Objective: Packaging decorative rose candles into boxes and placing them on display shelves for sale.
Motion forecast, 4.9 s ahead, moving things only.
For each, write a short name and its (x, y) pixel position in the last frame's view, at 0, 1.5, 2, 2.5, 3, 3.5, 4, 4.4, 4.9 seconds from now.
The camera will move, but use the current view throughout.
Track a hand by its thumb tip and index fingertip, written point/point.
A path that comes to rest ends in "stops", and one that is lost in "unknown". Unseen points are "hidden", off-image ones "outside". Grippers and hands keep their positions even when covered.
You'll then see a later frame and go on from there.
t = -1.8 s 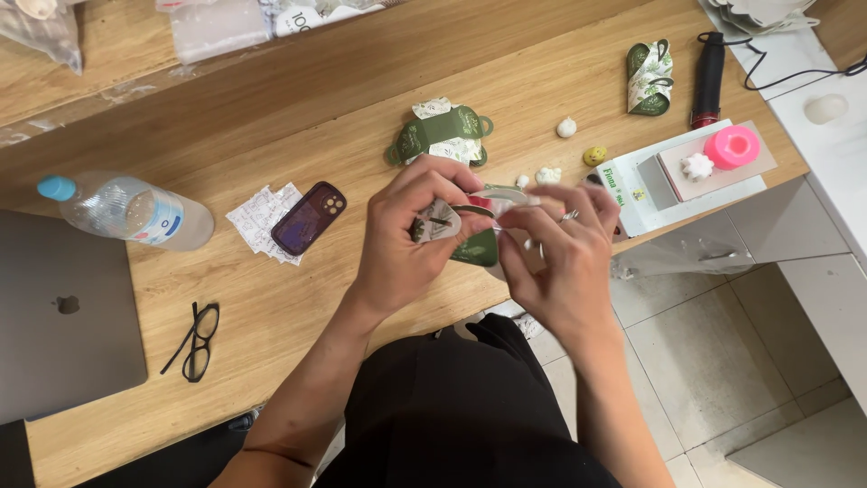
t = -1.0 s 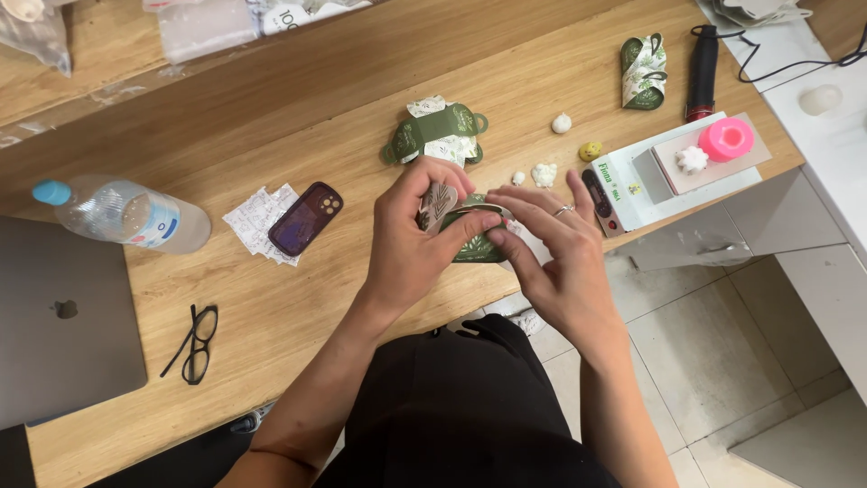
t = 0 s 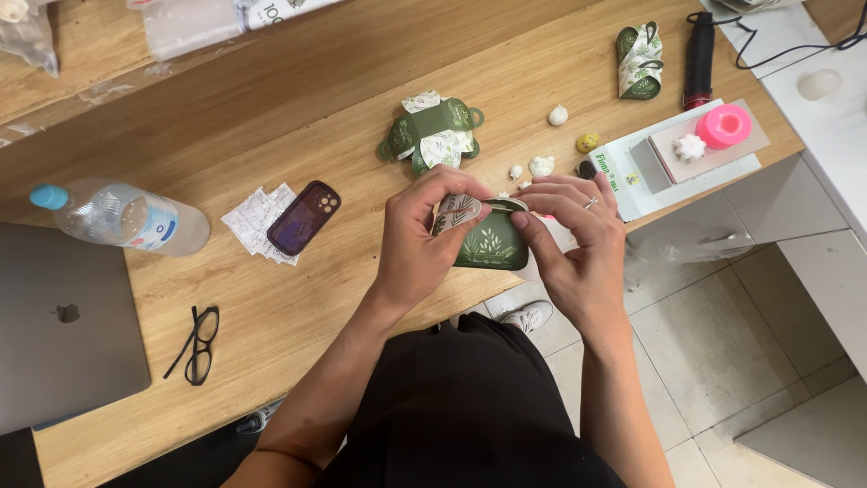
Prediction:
green and white leaf-print gift box: (488, 235) (493, 246) (481, 257) (473, 251) (483, 245) (478, 241) (479, 232) (480, 232) (484, 226)
left hand: (488, 211)/(484, 199) (492, 219)/(497, 196) (479, 210)/(475, 211) (470, 216)/(465, 216) (462, 210)/(458, 213) (434, 201)/(438, 204) (445, 212)/(450, 213) (435, 195)/(441, 199) (449, 196)/(453, 199)
right hand: (512, 216)/(520, 203) (511, 217)/(519, 203) (508, 231)/(506, 229) (492, 223)/(502, 220) (512, 220)/(522, 209) (552, 229)/(534, 189) (513, 219)/(519, 194) (517, 240)/(525, 228) (513, 231)/(514, 208)

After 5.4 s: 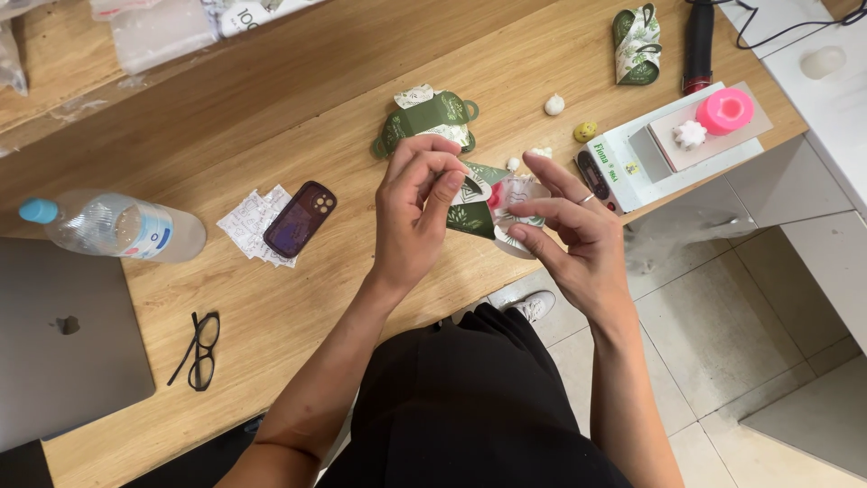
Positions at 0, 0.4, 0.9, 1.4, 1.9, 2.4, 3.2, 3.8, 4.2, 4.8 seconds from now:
green and white leaf-print gift box: (493, 206) (506, 194) (495, 204) (491, 175) (489, 176) (486, 177) (519, 200) (526, 213) (545, 222) (712, 268)
left hand: (459, 169)/(464, 174) (482, 183)/(483, 183) (478, 185)/(474, 184) (499, 200)/(470, 147) (498, 206)/(476, 148) (488, 206)/(470, 147) (523, 236)/(500, 164) (524, 245)/(501, 171) (510, 229)/(508, 172) (639, 277)/(601, 207)
right hand: (511, 230)/(513, 209) (528, 209)/(538, 170) (508, 218)/(524, 214) (513, 191)/(531, 197) (524, 184)/(538, 192) (519, 205)/(523, 167) (545, 221)/(544, 154) (567, 212)/(549, 153) (622, 228)/(593, 186) (694, 309)/(724, 222)

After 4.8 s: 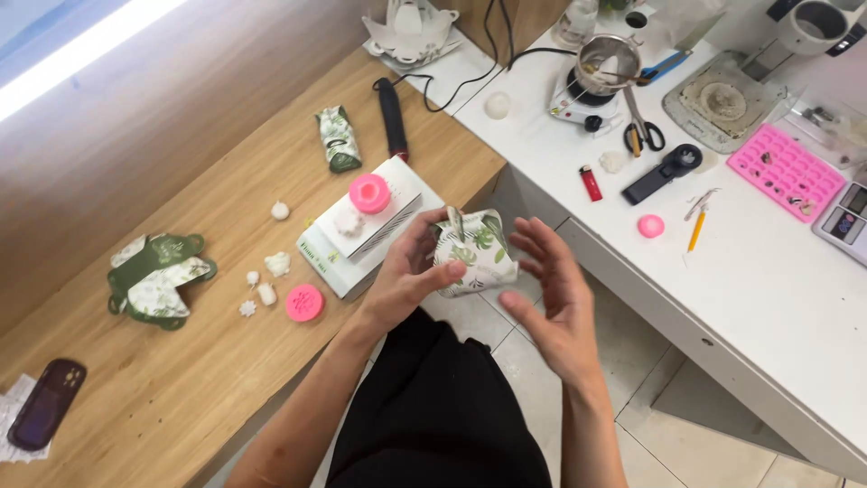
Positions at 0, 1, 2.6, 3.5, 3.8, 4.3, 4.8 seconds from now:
green and white leaf-print gift box: (473, 251) outside stops
small printed plastic bag: hidden hidden (208, 223) (257, 159) (304, 155) (283, 134) (259, 156)
left hand: (458, 269)/(454, 215) (392, 124)/(383, 73) (203, 212)/(203, 223) (242, 153)/(248, 153) (267, 133)/(285, 137) (281, 153)/(296, 150) (260, 158)/(277, 153)
right hand: (495, 297)/(524, 226) (537, 290)/(551, 277) (495, 368)/(497, 368) (264, 165)/(276, 134) (310, 166)/(325, 136) (293, 178)/(276, 133) (274, 155)/(286, 144)

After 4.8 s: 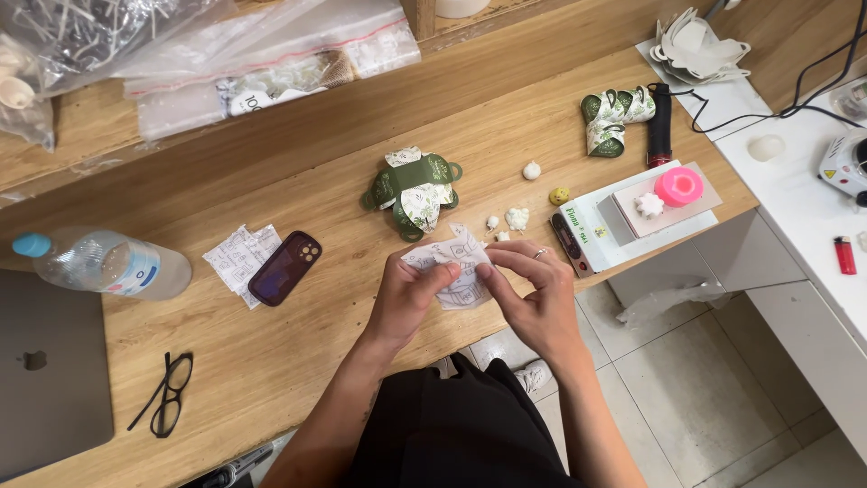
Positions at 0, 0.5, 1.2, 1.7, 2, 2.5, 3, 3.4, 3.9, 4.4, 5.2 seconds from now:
small printed plastic bag: (454, 267) (471, 262) (403, 285) (391, 296) (392, 279) (441, 260) (443, 261) (457, 248) (473, 248) (485, 267) (465, 231)
small white flower candle: (469, 256) (469, 256) (469, 256) (467, 265) (473, 252) (472, 242) (477, 244) (482, 246) (474, 244) (468, 256) (458, 273)
left hand: (454, 268)/(466, 258) (463, 265)/(450, 271) (388, 279)/(399, 275) (373, 290)/(388, 289) (375, 280)/(389, 274) (420, 279)/(438, 260) (446, 292)/(423, 218) (436, 254)/(440, 214) (445, 259)/(462, 225) (444, 244)/(473, 241) (432, 244)/(448, 215)
right hand: (484, 267)/(491, 251) (513, 248)/(502, 247) (507, 262)/(501, 257) (474, 270)/(475, 257) (468, 260)/(477, 250) (479, 255)/(472, 227) (485, 286)/(481, 260) (512, 280)/(498, 246) (491, 280)/(496, 236) (481, 302)/(467, 259) (523, 240)/(564, 192)

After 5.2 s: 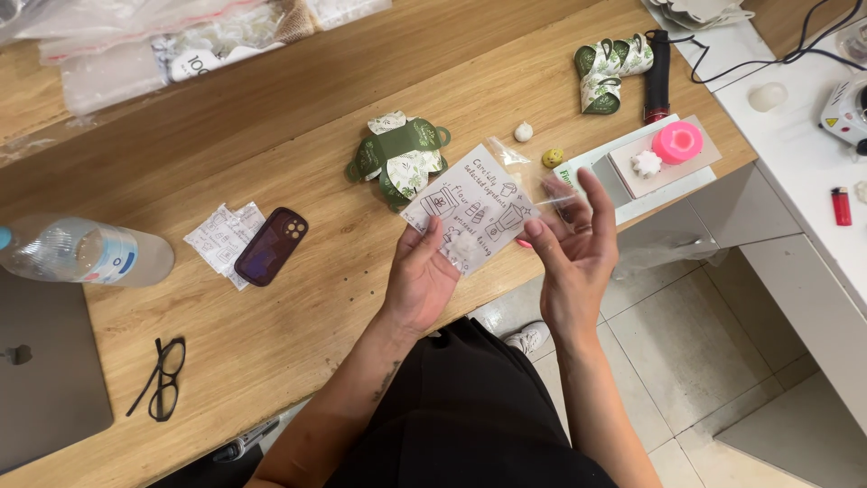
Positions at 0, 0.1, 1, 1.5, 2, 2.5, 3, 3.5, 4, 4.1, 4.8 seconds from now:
small printed plastic bag: (471, 209) (478, 209) (486, 231) (485, 244) (530, 217) (527, 216) (526, 233) (519, 256) (499, 255) (499, 259) (531, 266)
left hand: (435, 219)/(454, 191) (438, 223)/(456, 190) (460, 211)/(453, 214) (491, 219)/(496, 199) (479, 201)/(495, 200) (496, 218)/(509, 210) (489, 239)/(499, 213) (477, 279)/(513, 263) (483, 269)/(502, 238) (480, 262)/(499, 236) (455, 205)/(434, 161)
right hand: (531, 222)/(579, 174) (537, 220)/(576, 174) (541, 236)/(538, 224) (512, 242)/(516, 224) (564, 216)/(557, 208) (552, 242)/(557, 228) (567, 243)/(562, 260) (544, 240)/(578, 187) (519, 250)/(520, 233) (521, 265)/(516, 241) (538, 274)/(537, 264)

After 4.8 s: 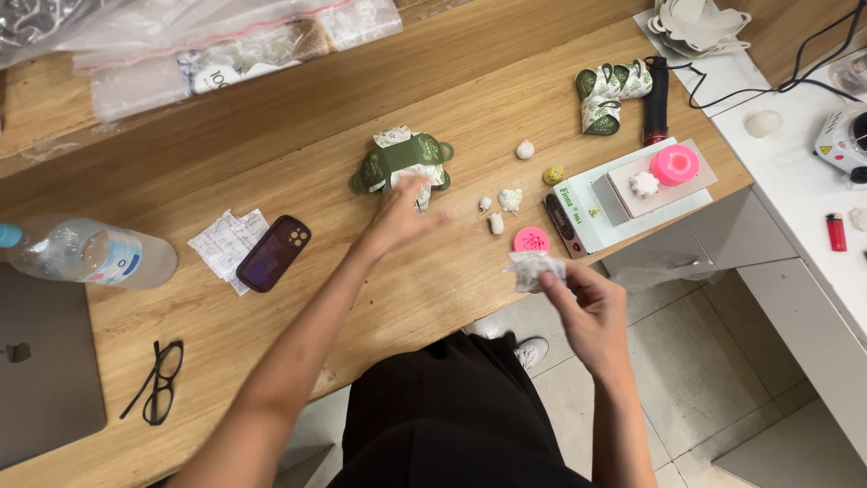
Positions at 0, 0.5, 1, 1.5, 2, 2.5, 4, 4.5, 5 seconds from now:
small printed plastic bag: (536, 271) (544, 267) (420, 253) (417, 292) (415, 299) (407, 305) hidden hidden hidden
green and white petal-flap box blank: (402, 160) (388, 160) (358, 292) (397, 309) (409, 311) (407, 319) (393, 302) stops
left hand: (454, 218)/(429, 177) (388, 186)/(369, 150) (352, 274)/(384, 241) (391, 283)/(404, 272) (420, 308)/(390, 282) (406, 306)/(386, 282) (421, 317)/(396, 279) (420, 317)/(417, 287) (430, 324)/(430, 301)
right hand: (543, 278)/(541, 268) (553, 271)/(543, 265) (429, 249)/(431, 236) (422, 288)/(434, 282) (422, 301)/(432, 297) (463, 297)/(477, 282) (429, 295)/(425, 283) (428, 292)/(423, 283) (422, 287)/(424, 284)

